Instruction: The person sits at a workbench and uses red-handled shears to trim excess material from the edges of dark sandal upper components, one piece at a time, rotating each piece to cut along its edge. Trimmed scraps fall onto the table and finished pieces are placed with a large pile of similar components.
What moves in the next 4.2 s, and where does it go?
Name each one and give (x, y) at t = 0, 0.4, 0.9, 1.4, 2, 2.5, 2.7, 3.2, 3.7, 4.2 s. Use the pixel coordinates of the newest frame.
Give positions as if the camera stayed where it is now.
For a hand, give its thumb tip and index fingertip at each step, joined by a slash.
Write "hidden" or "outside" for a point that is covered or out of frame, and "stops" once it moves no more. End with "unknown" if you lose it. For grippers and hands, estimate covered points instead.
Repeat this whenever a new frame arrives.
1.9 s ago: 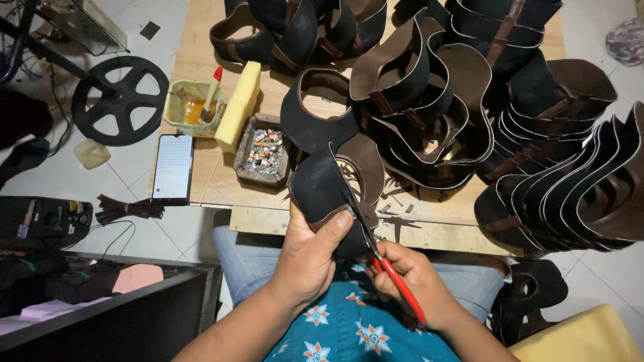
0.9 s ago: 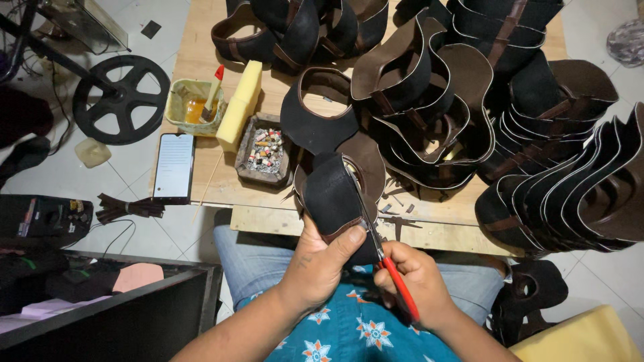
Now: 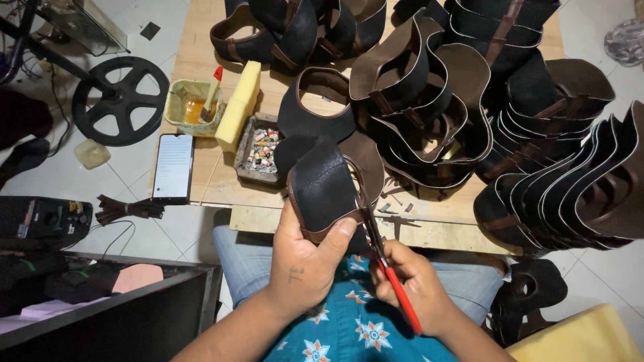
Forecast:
red-handled shears: (383, 259) (416, 219) (518, 195) (417, 178) (416, 153) (421, 200) (393, 244) (387, 256) (385, 259) (383, 262)
black and brown sandal upper: (322, 187) (331, 170) (396, 142) (458, 42) stops
black and brown sandal upper: (316, 111) (316, 111) (316, 111) (316, 111) (336, 162) (288, 159) (297, 174) (309, 183) stops
left hand: (350, 223)/(336, 180) (367, 249)/(361, 224) (360, 236)/(364, 206) (337, 219)/(336, 202) (334, 228)/(331, 213) (349, 223)/(351, 179) (333, 215)/(312, 154) (332, 207)/(315, 164) (338, 216)/(327, 167) (336, 221)/(331, 176)
right hand: (373, 286)/(374, 269) (398, 265)/(392, 232) (451, 222)/(463, 196) (412, 198)/(411, 177) (387, 181)/(397, 162) (400, 237)/(401, 198) (395, 266)/(380, 242) (393, 284)/(378, 270) (388, 286)/(371, 270) (390, 286)/(370, 277)

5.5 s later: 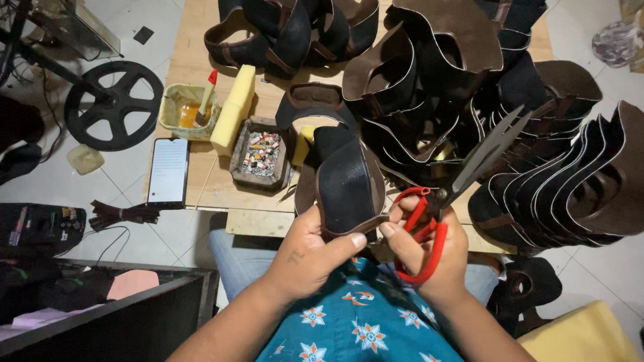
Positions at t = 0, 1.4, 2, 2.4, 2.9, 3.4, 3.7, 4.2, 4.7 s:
red-handled shears: (441, 199) (380, 260) (377, 257) (377, 257) (384, 263) (406, 243) (484, 187) (509, 78) (419, 187)
black and brown sandal upper: (344, 183) (316, 194) (319, 199) (327, 201) (316, 186) (327, 191) (384, 143) (471, 22) (479, 29)
black and brown sandal upper: (374, 181) (374, 181) (374, 181) (374, 181) (374, 181) (374, 181) (374, 181) (374, 181) (342, 187)
left hand: (362, 238)/(369, 209) (335, 218)/(318, 174) (346, 227)/(331, 183) (354, 237)/(335, 183) (345, 222)/(331, 177) (358, 249)/(351, 193) (378, 258)/(354, 197) (327, 233)/(318, 205) (331, 220)/(313, 211)
right hand: (389, 229)/(407, 203) (375, 281)/(375, 272) (374, 280)/(364, 266) (369, 276)/(366, 262) (376, 287)/(369, 253) (386, 277)/(388, 245) (426, 220)/(445, 185) (478, 99)/(511, 71) (386, 225)/(393, 198)

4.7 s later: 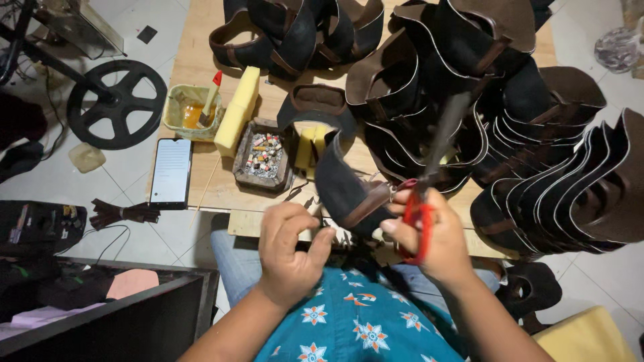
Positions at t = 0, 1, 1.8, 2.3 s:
red-handled shears: (423, 191) (383, 270) stops
black and brown sandal upper: (350, 193) (316, 203) (317, 199) (310, 195)
left hand: (335, 223)/(317, 215) (337, 220)/(336, 187) (321, 219)/(334, 189) (331, 216)/(329, 179)
right hand: (389, 229)/(397, 202) (386, 297)/(374, 280) (385, 302)/(373, 287) (384, 297)/(368, 282)

